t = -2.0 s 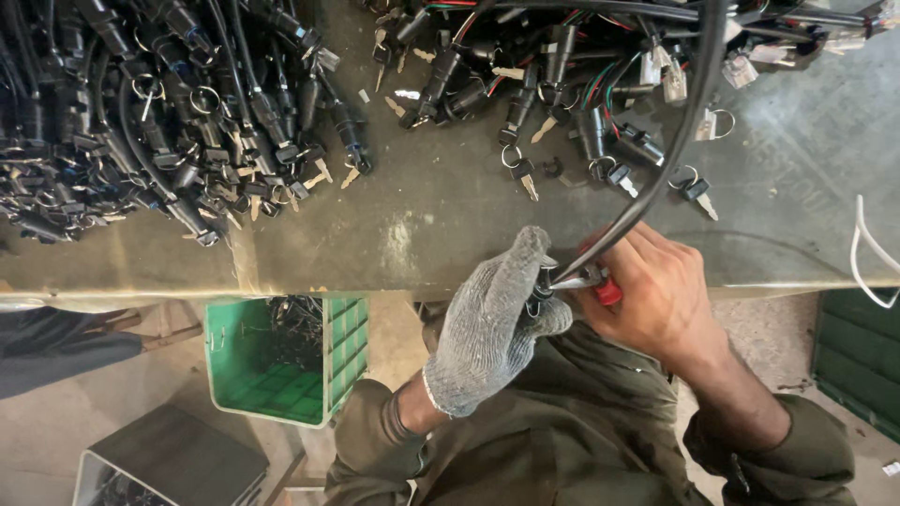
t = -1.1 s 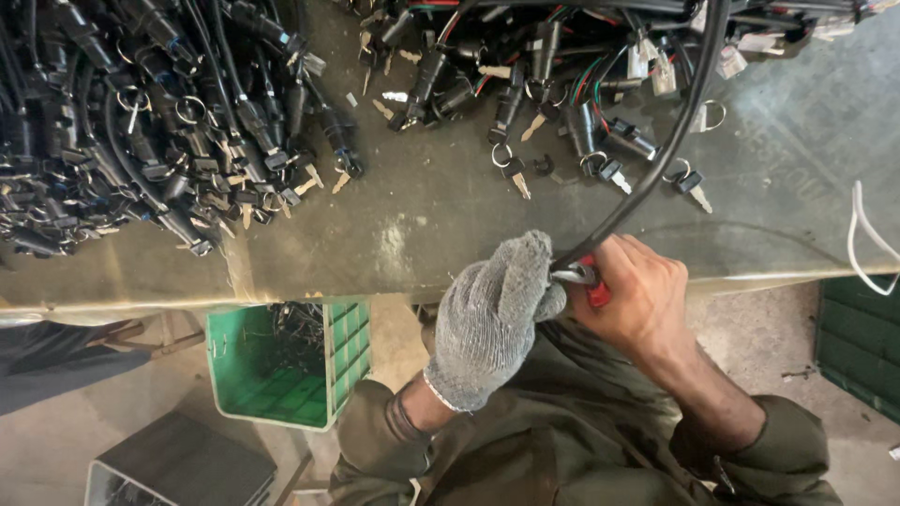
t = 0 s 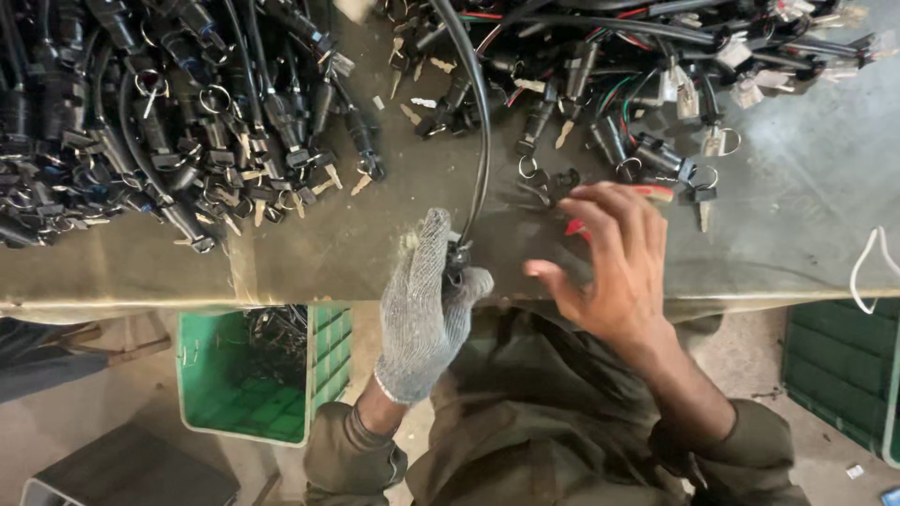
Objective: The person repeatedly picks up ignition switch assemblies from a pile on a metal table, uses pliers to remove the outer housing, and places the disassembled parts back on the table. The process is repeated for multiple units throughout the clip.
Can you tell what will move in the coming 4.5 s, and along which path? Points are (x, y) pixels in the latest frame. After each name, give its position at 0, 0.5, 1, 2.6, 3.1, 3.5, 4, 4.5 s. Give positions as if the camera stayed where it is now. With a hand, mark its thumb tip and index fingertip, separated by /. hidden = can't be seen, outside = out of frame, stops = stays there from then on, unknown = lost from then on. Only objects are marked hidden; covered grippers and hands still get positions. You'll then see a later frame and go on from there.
black ignition switch with cable: hidden hidden hidden hidden (621, 86) (570, 270) (549, 309) (564, 283)
left hand: (486, 273)/(437, 211) (349, 147)/(316, 104) (565, 299)/(573, 239) (475, 277)/(467, 248) (493, 278)/(464, 247) (588, 326)/(566, 259) (557, 316)/(578, 294) (592, 347)/(599, 311)
right hand: (527, 254)/(568, 198) (558, 33)/outside (605, 182)/(614, 155) unknown

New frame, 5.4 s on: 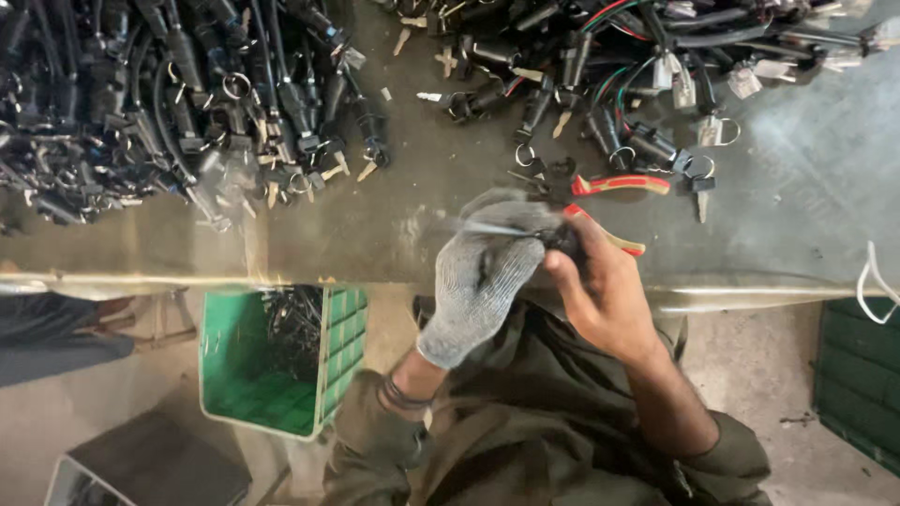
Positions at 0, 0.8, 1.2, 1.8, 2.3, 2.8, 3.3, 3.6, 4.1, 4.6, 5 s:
red and yellow needle-nose pliers: (585, 194) (585, 194) (585, 194) (585, 194) (585, 194) (585, 194) (618, 216) (591, 266) (581, 270) (581, 281) (588, 282)
black ignition switch with cable: (546, 236) (549, 276) (540, 263) (560, 250) (536, 309) (542, 232) (543, 252) (544, 271) (545, 284) (547, 273) (564, 261)
left hand: (539, 254)/(535, 230) (547, 292)/(536, 217) (536, 275)/(532, 235) (550, 277)/(533, 236) (547, 337)/(561, 310) (540, 270)/(543, 212) (519, 280)/(537, 251) (514, 291)/(535, 244) (539, 308)/(541, 234) (559, 303)/(529, 235) (543, 290)/(542, 237)
right hand: (563, 262)/(564, 235) (563, 286)/(558, 251) (548, 276)/(547, 244) (564, 264)/(552, 276) (549, 316)/(528, 308) (555, 278)/(573, 234) (585, 243)/(613, 200) (587, 280)/(574, 243) (548, 267)/(576, 248) (561, 284)/(573, 252) (581, 288)/(595, 266)

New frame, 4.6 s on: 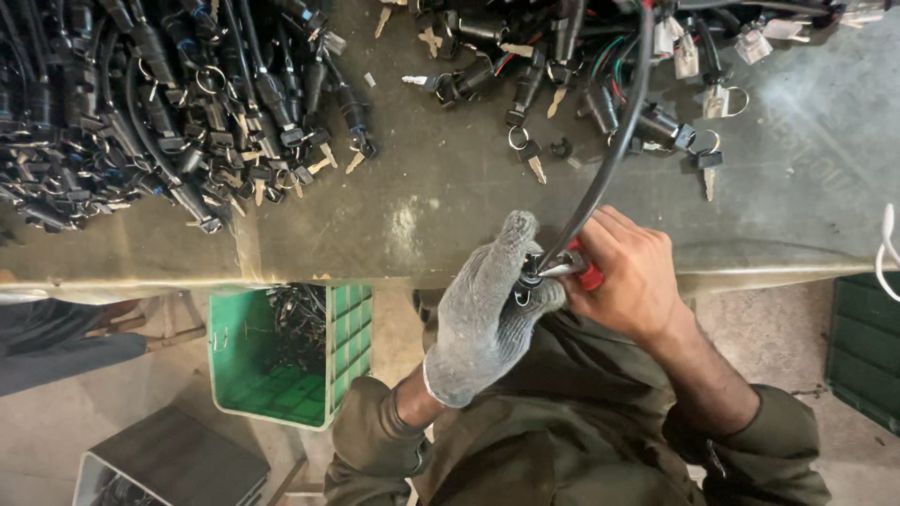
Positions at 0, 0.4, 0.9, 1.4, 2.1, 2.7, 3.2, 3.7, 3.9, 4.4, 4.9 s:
red and yellow needle-nose pliers: (581, 267) (588, 268) (588, 240) (587, 210) (607, 198) stops
black ignition switch with cable: (543, 261) (561, 247) (568, 307) (467, 221) hidden hidden hidden hidden hidden hidden hidden
black ignition switch with cable: hidden hidden hidden hidden hidden (599, 188) (505, 316) (546, 226) (536, 212) (659, 326) (533, 237)
left hand: (557, 292)/(521, 222) (541, 279)/(536, 224) (565, 355)/(569, 252) (476, 237)/(443, 164) (544, 197)/(531, 128) (574, 237)/(569, 192) (550, 294)/(565, 288) (535, 242)/(550, 205) (547, 252)/(564, 215) (627, 365)/(627, 321) (539, 256)/(537, 230)
right hand: (561, 270)/(571, 237) (582, 274)/(595, 250) (551, 285)/(568, 254) (552, 233)/(591, 182) (632, 9)/outside (593, 213)/(604, 197) (514, 363)/(499, 359) (535, 272)/(548, 263) (587, 260)/(600, 219) outside/(840, 293) (542, 276)/(540, 220)

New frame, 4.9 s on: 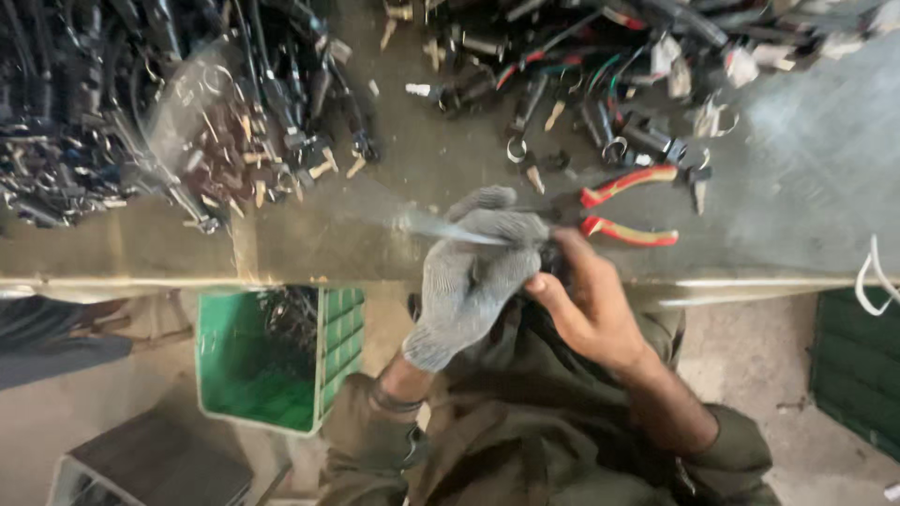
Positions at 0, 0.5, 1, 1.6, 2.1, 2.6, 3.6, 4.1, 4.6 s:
red and yellow needle-nose pliers: (595, 212) (595, 212) (595, 212) (595, 212) (595, 212) (595, 212) (583, 274) (579, 280) (581, 282)
black ignition switch with cable: (527, 246) (532, 280) (542, 270) (572, 281) (539, 291) (531, 216) (548, 274) (541, 281) (553, 260)
left hand: (533, 264)/(531, 239) (550, 285)/(537, 259) (550, 282)/(529, 231) (591, 317)/(614, 255) (547, 327)/(558, 308) (533, 246)/(540, 196) (528, 306)/(526, 251) (543, 301)/(522, 218) (527, 288)/(528, 235)
right hand: (535, 285)/(533, 230) (566, 276)/(559, 238) (559, 287)/(555, 251) (585, 289)/(571, 269) (565, 323)/(520, 276) (556, 270)/(579, 211) (567, 271)/(580, 250) (560, 286)/(564, 249) (566, 287)/(588, 269)

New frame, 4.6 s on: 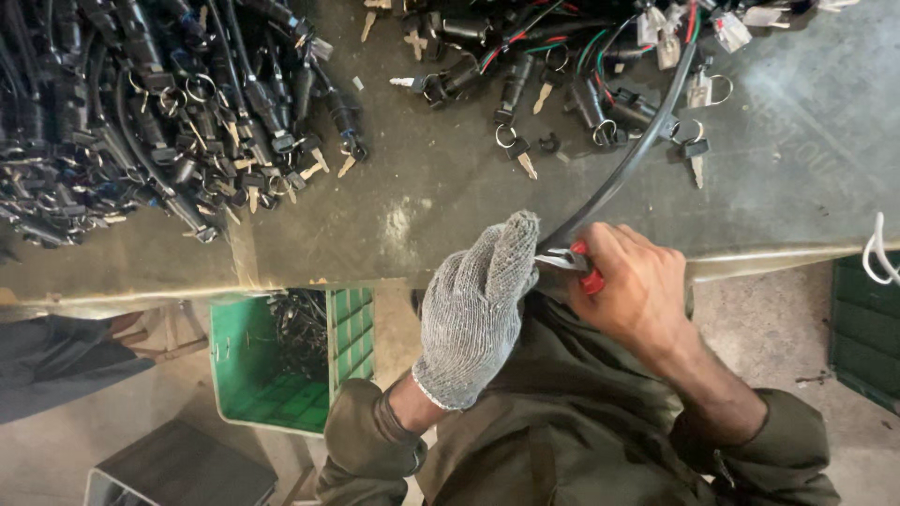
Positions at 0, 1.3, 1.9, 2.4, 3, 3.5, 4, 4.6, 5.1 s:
red and yellow needle-nose pliers: (582, 264) (599, 198) stops
black ignition switch with cable: hidden hidden outside (578, 150) (499, 257) (514, 234) (530, 216) (686, 233) (537, 210)
left hand: (527, 274)/(524, 220) (239, 132)/(133, 69) (471, 131)/(442, 62) (603, 186)/(589, 114) (584, 236)/(610, 203) (462, 191)/(507, 166) (524, 233)/(560, 209) (632, 282)/(634, 250) (533, 217)/(533, 192)
right hand: (568, 271)/(589, 250) (578, 125)/(604, 65) outside (702, 78)/(700, 59) (557, 272)/(550, 232) (527, 247)/(535, 235) (548, 224)/(551, 218) outside (555, 241)/(548, 205)

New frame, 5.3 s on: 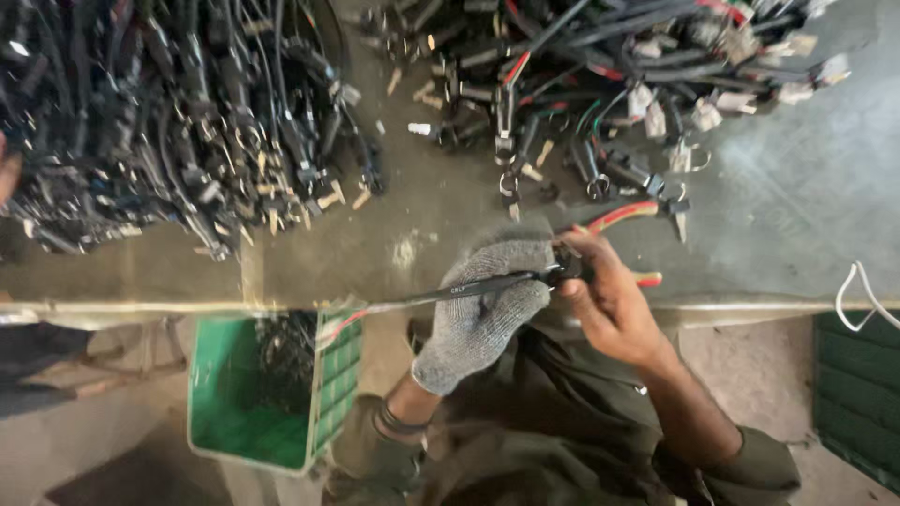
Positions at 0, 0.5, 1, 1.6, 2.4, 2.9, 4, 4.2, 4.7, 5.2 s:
red and yellow needle-nose pliers: (602, 236) (602, 236) (602, 236) (602, 236) (602, 236) (664, 260) (561, 285) (562, 287) (576, 300) (580, 292)
black ignition switch with cable: (541, 275) (540, 271) (545, 275) (535, 327) (506, 241) (549, 283) (520, 283) (524, 289) (540, 290) (545, 270)
left hand: (542, 291)/(533, 258) (542, 294)/(524, 260) (547, 299)/(543, 259) (542, 339)/(560, 306) (513, 273)/(526, 232) (519, 298)/(547, 273) (540, 322)/(511, 242) (544, 325)/(514, 245) (549, 323)/(522, 249) (535, 302)/(530, 243)
right hand: (561, 277)/(562, 233) (568, 290)/(559, 250) (560, 287)/(548, 272) (557, 324)/(519, 295) (555, 285)/(580, 231) (601, 273)/(598, 244) (555, 301)/(559, 265) (552, 302)/(562, 264) (560, 308)/(571, 274) (570, 298)/(585, 277)

